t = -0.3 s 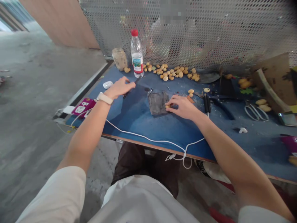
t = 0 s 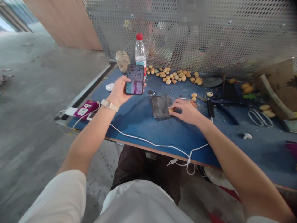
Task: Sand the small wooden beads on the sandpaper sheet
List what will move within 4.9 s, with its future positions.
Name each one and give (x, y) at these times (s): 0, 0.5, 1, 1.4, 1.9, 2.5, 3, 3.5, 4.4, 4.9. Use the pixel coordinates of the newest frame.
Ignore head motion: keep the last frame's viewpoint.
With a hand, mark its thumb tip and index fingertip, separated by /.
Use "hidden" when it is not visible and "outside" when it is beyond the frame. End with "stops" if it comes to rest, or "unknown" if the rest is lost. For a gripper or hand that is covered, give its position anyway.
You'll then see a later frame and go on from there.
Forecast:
black smartphone: (135, 80) (135, 79) (135, 87) (134, 87) (134, 91) (134, 95) (129, 101) stops
left hand: (132, 78)/(140, 74) (142, 89)/(139, 70) (138, 92)/(137, 80) (137, 90)/(138, 79) unknown

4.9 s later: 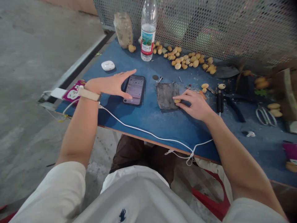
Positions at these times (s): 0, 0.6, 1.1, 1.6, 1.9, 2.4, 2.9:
left hand: (132, 99)/(138, 71) (127, 75)/(133, 70) (129, 76)/(134, 71) (138, 82)/(131, 65) (141, 93)/(132, 69) (134, 74)/(133, 67) (136, 76)/(134, 66)

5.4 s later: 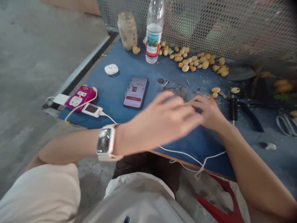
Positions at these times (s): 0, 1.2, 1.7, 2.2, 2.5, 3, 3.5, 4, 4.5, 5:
left hand: (180, 122)/(191, 125) (167, 105)/(173, 103) (167, 106)/(173, 102) (148, 82)/(155, 78) (136, 77)/(141, 77) (144, 83)/(151, 81) (176, 114)/(175, 96) (177, 122)/(177, 100) (148, 71)/(145, 79) (144, 86)/(141, 90)
right hand: (185, 109)/(178, 107) (173, 103)/(171, 100) (163, 100)/(152, 100) unknown

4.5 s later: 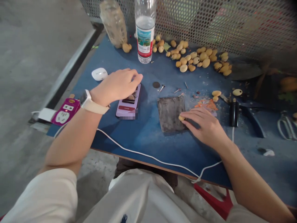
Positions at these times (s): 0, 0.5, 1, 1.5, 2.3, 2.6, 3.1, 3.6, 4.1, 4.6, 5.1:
left hand: (140, 77)/(139, 84) (137, 92)/(136, 95) (176, 135)/(175, 135) (177, 144)/(174, 136) (175, 141)/(175, 133) (174, 142)/(175, 133) (175, 143)/(175, 134) (175, 141)/(174, 134) (175, 141)/(175, 133) (175, 141)/(175, 133) (168, 142)/(174, 135)
right hand: (182, 119)/(177, 117) (182, 119)/(178, 117) (183, 118)/(178, 117) (183, 117)/(177, 114) (180, 116)/(177, 113) (181, 118)/(177, 116) (180, 114)/(177, 113) (179, 113)/(176, 110) (179, 114)/(175, 111) (178, 115)/(174, 113) (179, 121)/(175, 118)

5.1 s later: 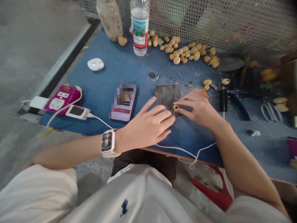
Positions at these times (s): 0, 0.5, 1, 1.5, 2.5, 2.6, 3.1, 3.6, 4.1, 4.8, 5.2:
black smartphone: (124, 103) (124, 103) (124, 103) (126, 102) (121, 79) (121, 86) (107, 85) (101, 90) stops
left hand: (165, 127)/(170, 120) (131, 114)/(128, 95) (131, 108)/(125, 84) (133, 97)/(128, 70) (136, 92)/(121, 60) (134, 95)/(118, 64) (126, 82)/(102, 68) (120, 81)/(102, 61) (117, 83)/(95, 59) (166, 116)/(173, 92) (167, 117)/(176, 91)

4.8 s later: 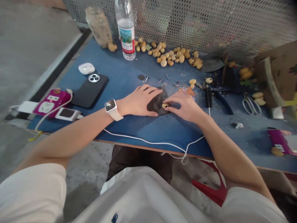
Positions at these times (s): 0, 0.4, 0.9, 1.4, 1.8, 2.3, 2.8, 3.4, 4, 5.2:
small wooden bead: (165, 106) (163, 109) (162, 102) (169, 101) (170, 103) (170, 104) (169, 107) (169, 109) (170, 109) (169, 112)
right hand: (163, 107)/(161, 105) (160, 109)/(156, 108) (162, 104)/(156, 103) (168, 103)/(164, 102) (170, 105)/(166, 103) (171, 106)/(169, 105) (168, 110)/(167, 109) (168, 110)/(167, 111) (166, 112)/(166, 111) (167, 114)/(166, 113)

